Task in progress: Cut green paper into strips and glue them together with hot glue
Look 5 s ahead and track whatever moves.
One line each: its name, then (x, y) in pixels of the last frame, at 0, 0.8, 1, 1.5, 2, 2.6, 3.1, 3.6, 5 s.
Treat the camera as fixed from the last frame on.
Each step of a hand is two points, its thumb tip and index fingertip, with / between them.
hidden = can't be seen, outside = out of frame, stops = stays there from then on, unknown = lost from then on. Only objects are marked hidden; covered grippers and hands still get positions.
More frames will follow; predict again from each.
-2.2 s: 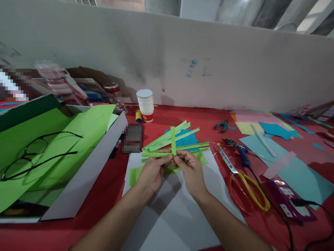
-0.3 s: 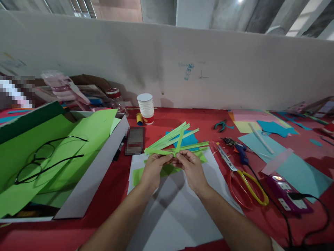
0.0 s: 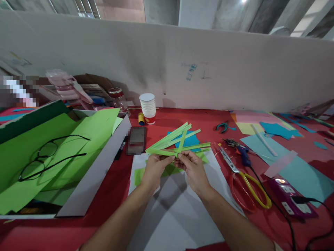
right hand: (179, 153)/(180, 155) (176, 156)/(178, 156) (176, 156)/(177, 156) (175, 157)/(174, 156) (177, 155)/(178, 159) (177, 155)/(175, 154) (177, 156)/(177, 154) (178, 155)/(178, 155) (176, 160)/(175, 153)

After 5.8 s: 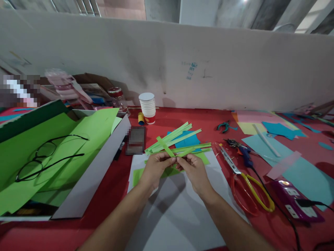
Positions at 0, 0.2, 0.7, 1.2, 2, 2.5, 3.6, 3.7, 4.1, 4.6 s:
left hand: (180, 159)/(178, 159) (178, 160)/(174, 161) (174, 158)/(170, 158) (175, 155)/(171, 155) (178, 157)/(175, 160) (178, 157)/(176, 160) (178, 159)/(177, 157) (179, 159)/(177, 158) (182, 161)/(177, 161) (174, 157)/(173, 158)
right hand: (176, 156)/(178, 161) (183, 151)/(184, 159) (194, 149)/(192, 151) (173, 160)/(173, 159) (175, 160)/(176, 158) (178, 157)/(179, 155) (181, 156)/(181, 156) (180, 157)/(180, 157) (178, 161)/(178, 155) (175, 156)/(173, 159)

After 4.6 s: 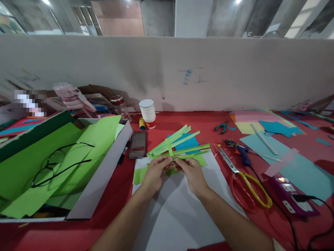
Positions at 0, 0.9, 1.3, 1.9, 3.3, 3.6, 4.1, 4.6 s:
left hand: (174, 159)/(173, 160) (176, 161)/(173, 162) (177, 163)/(175, 162) (176, 161)/(175, 161) (175, 160)/(174, 157) (175, 160)/(173, 158) (177, 160)/(174, 167) (174, 162)/(170, 166)

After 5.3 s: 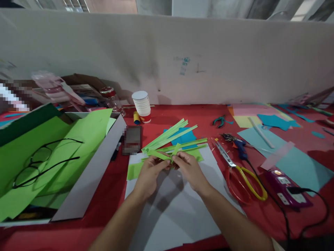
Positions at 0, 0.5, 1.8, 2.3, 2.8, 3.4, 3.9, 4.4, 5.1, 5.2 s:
left hand: (172, 160)/(170, 157) (174, 158)/(170, 156) (171, 156)/(168, 152) (174, 158)/(172, 160) (171, 159)/(165, 165) (167, 157)/(165, 158) (168, 157)/(167, 156) (169, 156)/(167, 159) (171, 156)/(169, 160) (172, 156)/(171, 158)
right hand: (173, 156)/(174, 163) (172, 155)/(172, 158) (169, 160)/(167, 155) (172, 157)/(172, 159) (182, 148)/(182, 151) (167, 162)/(168, 154) (168, 164)/(165, 157) (170, 161)/(169, 158) (169, 158)/(169, 156) (170, 157)/(169, 157)

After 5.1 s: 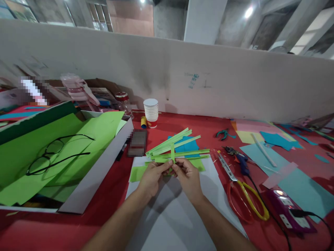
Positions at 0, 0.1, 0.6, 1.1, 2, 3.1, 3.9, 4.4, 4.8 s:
left hand: (175, 162)/(172, 166) (175, 163)/(174, 164) (176, 163)/(176, 165) (177, 163)/(175, 168) (175, 167)/(171, 166) (175, 162)/(172, 165) (175, 164)/(173, 167) (173, 159)/(168, 161) (172, 161)/(167, 162)
right hand: (172, 165)/(172, 163) (173, 163)/(172, 163) (175, 162)/(176, 163) (178, 159)/(177, 164) (174, 162)/(175, 163) (172, 164)/(174, 161) (171, 162)/(173, 163) (173, 155)/(174, 161) (174, 156)/(173, 165)

